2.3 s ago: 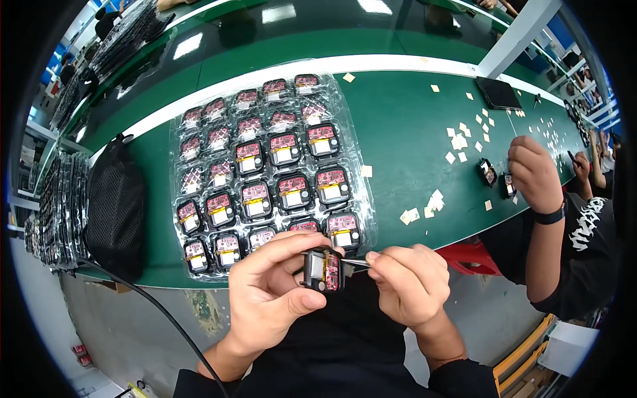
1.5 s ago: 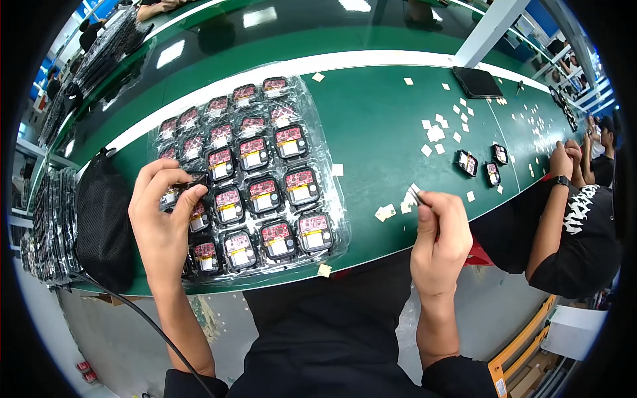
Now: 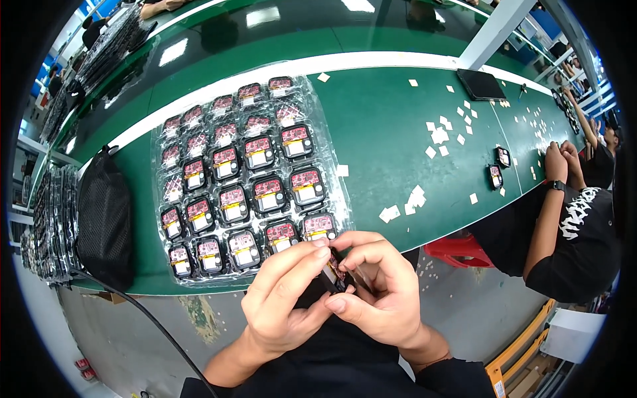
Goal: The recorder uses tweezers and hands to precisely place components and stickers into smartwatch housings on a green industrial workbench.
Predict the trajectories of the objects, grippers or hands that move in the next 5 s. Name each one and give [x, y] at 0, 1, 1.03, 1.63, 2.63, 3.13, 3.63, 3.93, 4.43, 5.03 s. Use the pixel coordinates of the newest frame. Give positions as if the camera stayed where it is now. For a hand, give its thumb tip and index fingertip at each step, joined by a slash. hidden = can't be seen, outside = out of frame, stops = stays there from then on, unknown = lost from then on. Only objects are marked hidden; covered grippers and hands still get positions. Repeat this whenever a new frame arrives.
metal tweezers: hidden [334, 255] [334, 255] [336, 255] [332, 255] [484, 203] [494, 195] [498, 194] [367, 328] [346, 280]
black smartwatch housing: [335, 273] [317, 267] [318, 267] [316, 267] [316, 265] [158, 192] [172, 179] stops
black smartwatch housing: [495, 176] [495, 176] [495, 176] [495, 176] [495, 176] [495, 176] [490, 177] [490, 176] [340, 292] [289, 271]
left hand: [339, 282]/[322, 246] [324, 296]/[303, 234] [325, 296]/[304, 234] [326, 296]/[306, 235] [326, 288]/[306, 235] [171, 203]/[147, 179] [180, 194]/[170, 177] [163, 197]/[151, 173] [321, 298]/[345, 265] [288, 293]/[301, 245]
right hand: [322, 307]/[340, 257] [345, 261]/[344, 245] [345, 262]/[344, 246] [356, 261]/[347, 244] [352, 262]/[343, 246] [477, 194]/[484, 181] [486, 183]/[498, 180] [485, 183]/[498, 183] [335, 320]/[372, 289] [326, 291]/[342, 259]

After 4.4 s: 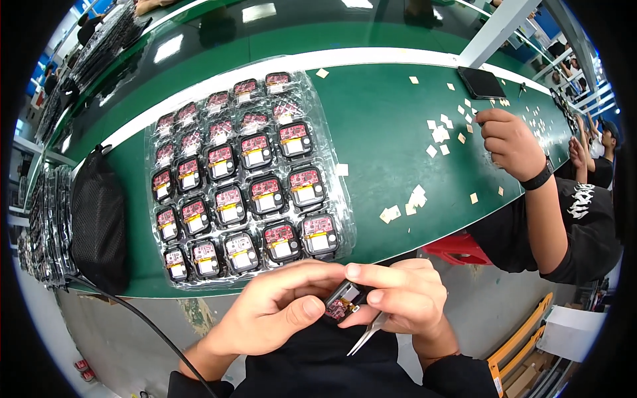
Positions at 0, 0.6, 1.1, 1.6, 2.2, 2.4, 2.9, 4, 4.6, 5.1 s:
metal tweezers: [369, 332] [346, 283] [331, 268] [335, 271] [334, 270] [334, 272] [339, 270] [474, 162] [356, 319] [378, 311]
black smartwatch housing: [344, 300] [290, 280] [307, 282] [312, 287] [310, 284] [310, 286] [302, 302] [159, 152] stops
black smartwatch housing: hidden [465, 136] [465, 136] [465, 136] [465, 136] [465, 136] [465, 136] [465, 131] [319, 271] [317, 277]
left hand: [322, 303]/[345, 268] [288, 300]/[300, 248] [312, 306]/[301, 249] [321, 312]/[304, 254] [317, 304]/[299, 252] [318, 305]/[301, 256] [315, 330]/[288, 272] [172, 156]/[161, 146] [314, 276]/[318, 241] [324, 313]/[323, 240]
right hand: [336, 324]/[375, 293] [326, 294]/[342, 263] [343, 272]/[348, 265] [340, 275]/[347, 266] [342, 274]/[349, 266] [343, 275]/[348, 269] [352, 269]/[357, 263] [460, 144]/[474, 134] [324, 280]/[350, 268] [320, 306]/[363, 262]

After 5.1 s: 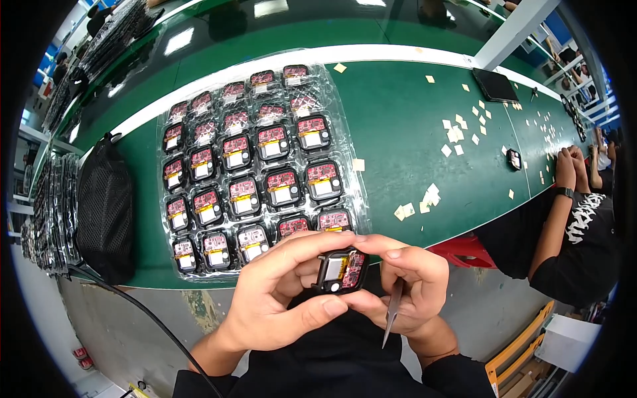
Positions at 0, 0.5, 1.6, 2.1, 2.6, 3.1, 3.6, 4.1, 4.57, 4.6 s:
metal tweezers: [393, 308] [354, 250] [346, 254] [345, 256] hidden hidden hidden [386, 324] [370, 263] [370, 263]
black smartwatch housing: [514, 159] [514, 159] [514, 159] [514, 159] [514, 159] [513, 163] [493, 170] [325, 295] [298, 271] [300, 271]
black smartwatch housing: [341, 271] [317, 271] [327, 272] [326, 274] [291, 273] [192, 125] stops
left hand: [340, 309]/[342, 234] [313, 312]/[311, 228] [339, 302]/[328, 233] [337, 303]/[326, 235] [310, 314]/[281, 242] [204, 126]/[184, 117] [228, 152]/[210, 123] [312, 303]/[323, 249] [314, 304]/[296, 230] [316, 305]/[296, 232]
right hand: [334, 301]/[381, 257] [350, 255]/[367, 237] [351, 259]/[362, 249] [350, 261]/[362, 252] [439, 197]/[446, 189] [510, 159]/[518, 163] [485, 183]/[502, 170] [327, 312]/[365, 283] [344, 274]/[365, 241] [350, 271]/[362, 243]

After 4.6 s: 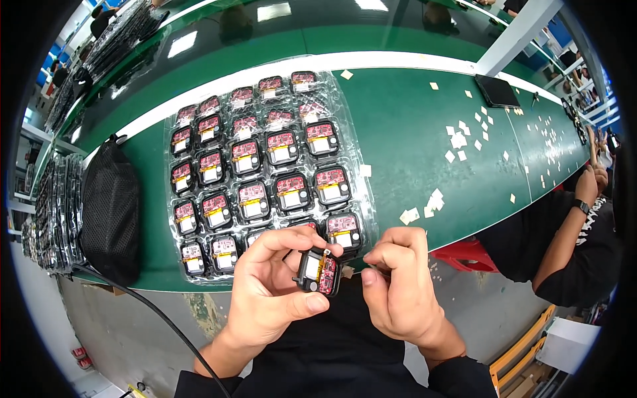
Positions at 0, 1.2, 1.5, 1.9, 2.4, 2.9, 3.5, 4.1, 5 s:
metal tweezers: [376, 267] [349, 263] [351, 265] [353, 269] [350, 262] [353, 265] [354, 263] [379, 247] [488, 181]
black smartwatch housing: [320, 273] [323, 280] [325, 288] [325, 287] [323, 279] [316, 283] [325, 281] [307, 272] [240, 117]
left hand: [326, 306]/[305, 236] [332, 303]/[309, 243] [334, 308]/[310, 245] [334, 305]/[311, 244] [333, 303]/[308, 244] [330, 307]/[305, 233] [335, 305]/[317, 243] [323, 305]/[289, 242] [249, 126]/[234, 115]
right hand: [356, 274]/[369, 246] [362, 268]/[365, 254] [365, 271]/[368, 259] [363, 273]/[366, 262] [367, 264]/[366, 254] [371, 266]/[371, 255] [367, 265]/[370, 256] [393, 251]/[394, 241] [482, 174]/[493, 166]

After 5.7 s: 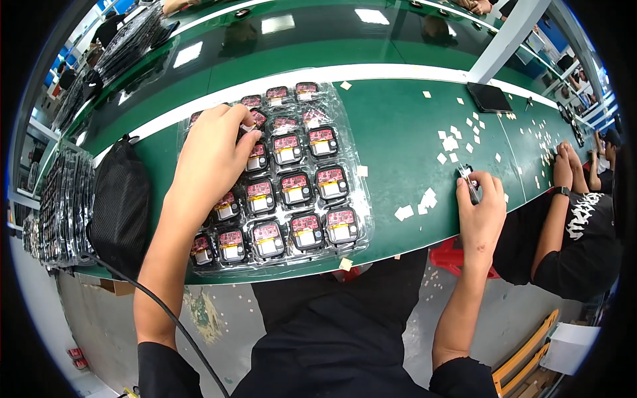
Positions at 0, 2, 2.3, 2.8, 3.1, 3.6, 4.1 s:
metal tweezers: [471, 188] [395, 280] [378, 295] [352, 262] [354, 264] [354, 263] [372, 248]
black smartwatch housing: [466, 175] [382, 258] [356, 274] [336, 263] [338, 268] [341, 267] [336, 252]
left hand: [252, 132]/[245, 122] [310, 216]/[305, 166] [349, 324]/[341, 247] [309, 303]/[314, 234] [313, 307]/[318, 239] [322, 301]/[322, 239] [323, 288]/[315, 227]
right hand: [465, 180]/[474, 179] [353, 297]/[393, 254] [340, 323]/[372, 277] [361, 266]/[366, 249] [363, 270]/[369, 252] [362, 270]/[366, 253] [379, 253]/[386, 236]

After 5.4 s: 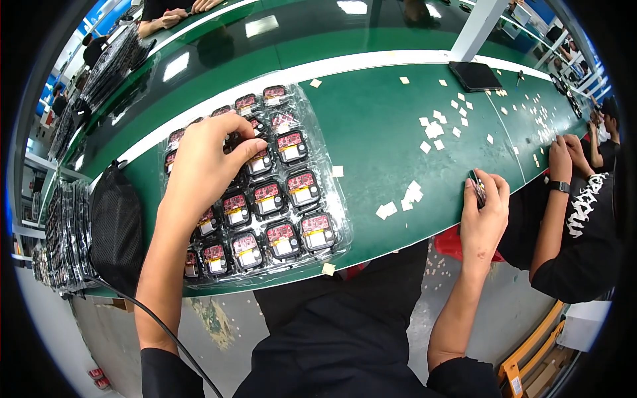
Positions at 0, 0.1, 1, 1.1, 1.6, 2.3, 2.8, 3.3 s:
metal tweezers: [479, 191] [479, 191] [403, 338] [400, 314] [362, 246] [359, 248] [359, 250] [363, 252]
black smartwatch housing: [476, 183] [476, 184] [354, 277] [339, 262] [312, 247] [309, 248] [309, 250] [318, 256]
left hand: [251, 143]/[247, 136] [249, 141]/[246, 134] [371, 319]/[379, 242] [356, 305]/[364, 233] [336, 296]/[327, 212] [343, 297]/[335, 217] [347, 293]/[334, 217] [352, 291]/[339, 218]
right hand: [472, 184]/[480, 172] [472, 184]/[480, 173] [340, 333]/[370, 279] [342, 326]/[390, 247] [370, 254]/[375, 243] [367, 254]/[373, 240] [368, 256]/[375, 245] [368, 255]/[378, 243]

